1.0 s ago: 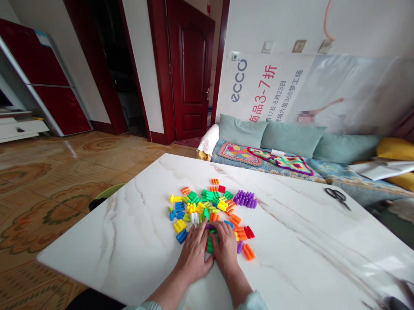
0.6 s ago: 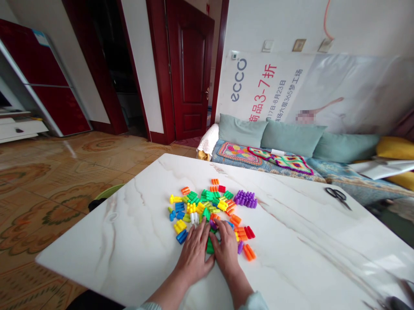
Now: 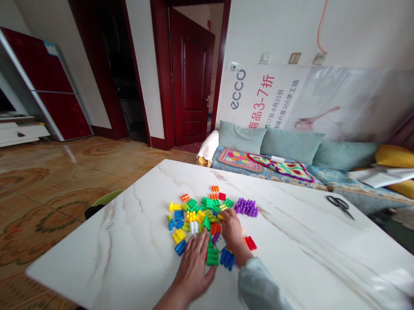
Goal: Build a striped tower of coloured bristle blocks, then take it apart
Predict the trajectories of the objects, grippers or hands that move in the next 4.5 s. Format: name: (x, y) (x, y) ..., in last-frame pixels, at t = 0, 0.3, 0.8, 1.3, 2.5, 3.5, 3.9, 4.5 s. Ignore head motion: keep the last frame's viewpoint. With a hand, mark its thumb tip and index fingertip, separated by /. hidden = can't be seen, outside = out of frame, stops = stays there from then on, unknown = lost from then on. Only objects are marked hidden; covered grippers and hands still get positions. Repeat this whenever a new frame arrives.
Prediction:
small purple bristle block: (216, 237) (216, 237) (216, 237) (216, 237) (216, 237) (225, 222) (229, 217) (232, 204)
yellow bristle block: (221, 216) (214, 234) stops
left hand: (212, 263)/(211, 235) (211, 264)/(211, 235) (212, 265)/(211, 236) (213, 264)/(210, 236) (205, 281)/(219, 273) (215, 243)/(225, 240) (230, 220)/(233, 216) (230, 210)/(233, 200)
right hand: (224, 218)/(218, 212) (226, 208)/(224, 200) (229, 222)/(221, 212) (230, 234)/(226, 224) (252, 268)/(261, 251) stops

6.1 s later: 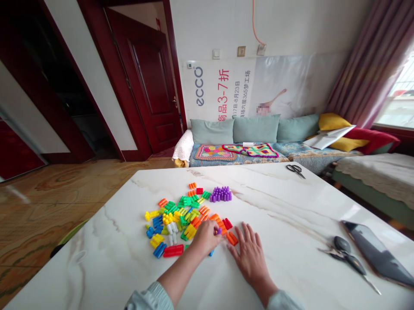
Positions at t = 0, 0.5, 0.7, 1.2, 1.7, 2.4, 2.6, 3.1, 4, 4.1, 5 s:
small purple bristle block: (219, 231) (216, 202) (218, 203) (223, 199) (223, 199) hidden hidden hidden hidden hidden hidden
left hand: (219, 233)/(220, 233) (216, 206)/(217, 204) (219, 206)/(219, 204) (223, 210)/(225, 210) (226, 210)/(228, 207) (190, 242)/(196, 232) (160, 237)/(159, 222) (172, 241)/(179, 234) (178, 212)/(179, 208) (178, 210)/(179, 208) (190, 221)/(195, 216)

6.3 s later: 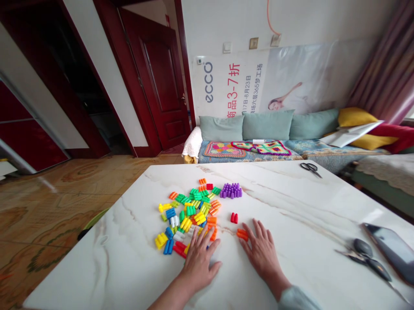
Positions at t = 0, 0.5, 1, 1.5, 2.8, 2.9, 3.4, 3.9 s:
orange bristle block: (243, 234) (243, 234) (243, 234) (243, 234) (243, 234) (243, 234) (229, 238) (243, 237)
short red bristle block: (234, 218) (234, 218) (221, 231) (224, 233) stops
green bristle block: hidden (205, 199) (205, 199) (205, 199) (203, 196) (202, 200) (214, 245) (216, 246)
left hand: (218, 259)/(221, 238) (214, 255)/(219, 242) (211, 252)/(212, 229) (211, 257)/(215, 234) (212, 253)/(213, 232) (213, 252)/(212, 230) (218, 255)/(212, 235) (213, 249)/(216, 237)
right hand: (242, 238)/(245, 224) (245, 238)/(250, 220) (219, 216)/(217, 216) (203, 197)/(198, 186) (204, 200)/(199, 194) (203, 201)/(201, 197) (219, 244)/(222, 232) (235, 243)/(232, 237)

